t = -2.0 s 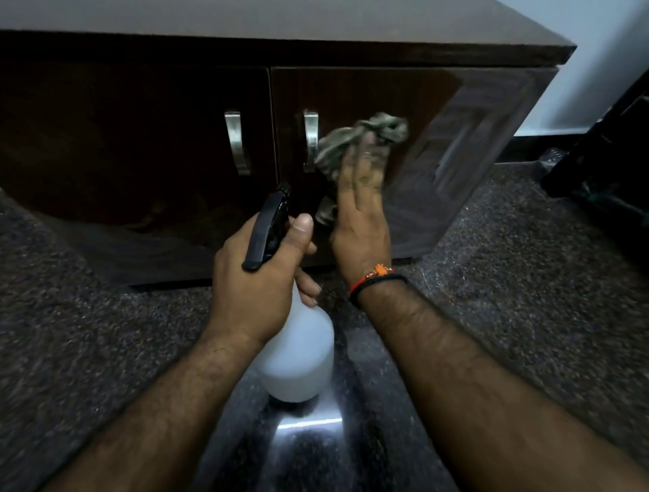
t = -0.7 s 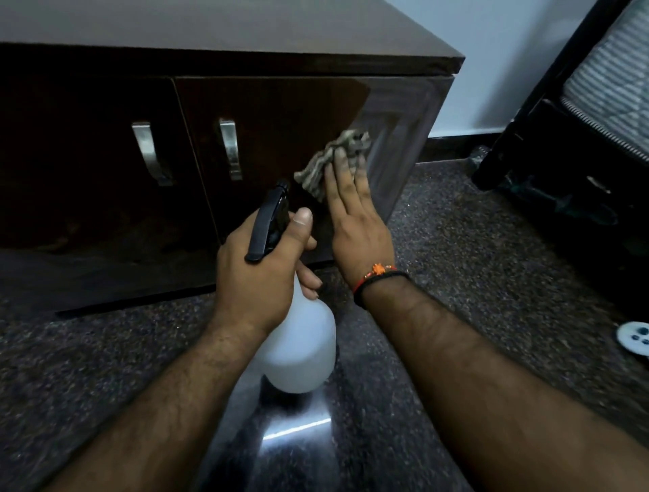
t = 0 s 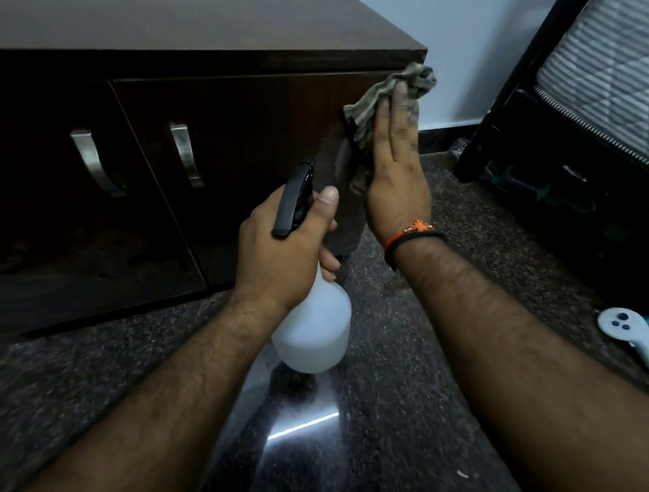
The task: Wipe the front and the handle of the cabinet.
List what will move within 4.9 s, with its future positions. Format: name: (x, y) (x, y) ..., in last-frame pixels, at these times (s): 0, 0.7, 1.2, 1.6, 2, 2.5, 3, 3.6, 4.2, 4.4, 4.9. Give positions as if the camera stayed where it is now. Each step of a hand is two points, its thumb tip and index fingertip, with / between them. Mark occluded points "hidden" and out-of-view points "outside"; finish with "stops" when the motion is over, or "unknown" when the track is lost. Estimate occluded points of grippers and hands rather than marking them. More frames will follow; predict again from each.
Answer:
white spray bottle with black trigger: (307, 294) (212, 339) (100, 356) (110, 359) (114, 365) (72, 381) (13, 404) (74, 379) (118, 364) (121, 359) (78, 375)
green checkered rag: (381, 110) (294, 202) (192, 105) (215, 177) (182, 124) (93, 160) (139, 215) (158, 187) (235, 210) (201, 216) (118, 205)
left hand: (333, 189)/(327, 207) (225, 227)/(227, 245) (95, 237)/(113, 251) (103, 241)/(123, 254) (112, 244)/(130, 257) (56, 254)/(89, 268) outside/(21, 285) (59, 256)/(81, 271) (106, 242)/(129, 261) (109, 239)/(131, 258) (60, 257)/(92, 264)
right hand: (393, 167)/(386, 99) (293, 247)/(299, 186) (199, 168)/(182, 124) (204, 207)/(195, 203) (191, 166)/(175, 102) (115, 205)/(82, 157) (152, 242)/(127, 217) (175, 220)/(155, 182) (240, 219)/(232, 190) (203, 223)/(206, 198) (114, 182)/(124, 150)

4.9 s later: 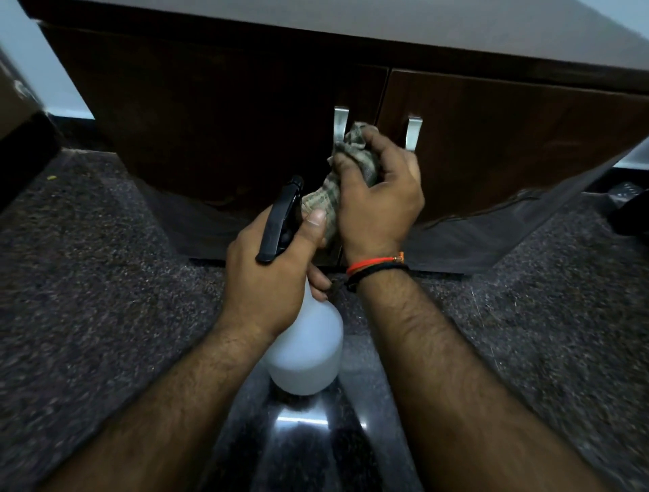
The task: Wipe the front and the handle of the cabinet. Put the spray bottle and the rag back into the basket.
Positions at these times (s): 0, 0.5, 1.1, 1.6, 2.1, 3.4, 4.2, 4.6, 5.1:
white spray bottle with black trigger: (299, 310) (296, 310) (335, 314) (340, 313) (326, 307) (277, 305) hidden hidden hidden
green checkered rag: (340, 178) (334, 156) (419, 175) (396, 198) (417, 159) (334, 224) hidden hidden hidden
left hand: (319, 211)/(320, 222) (313, 208)/(314, 221) (359, 206)/(354, 222) (369, 209)/(360, 222) (350, 208)/(343, 219) (294, 182)/(293, 207) unknown
right hand: (345, 157)/(364, 131) (323, 185)/(317, 181) (419, 191)/(424, 156) (393, 212)/(400, 187) (407, 185)/(414, 153) (356, 217)/(337, 191) unknown

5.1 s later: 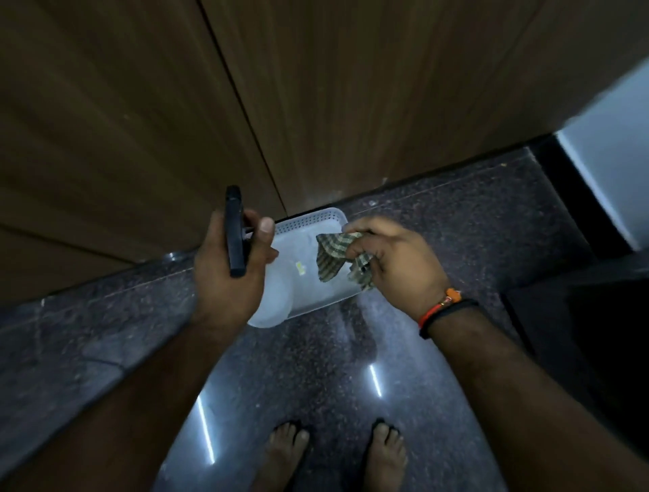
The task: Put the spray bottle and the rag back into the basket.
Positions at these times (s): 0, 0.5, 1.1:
white spray bottle with black trigger: (253, 276) (254, 277) (273, 274)
green checkered rag: (343, 257) (317, 265) (312, 259)
left hand: (265, 219)/(259, 221) (263, 254)/(254, 244) (285, 260)/(271, 247)
right hand: (380, 259)/(352, 256) (338, 262)/(321, 260) (322, 286)/(309, 265)

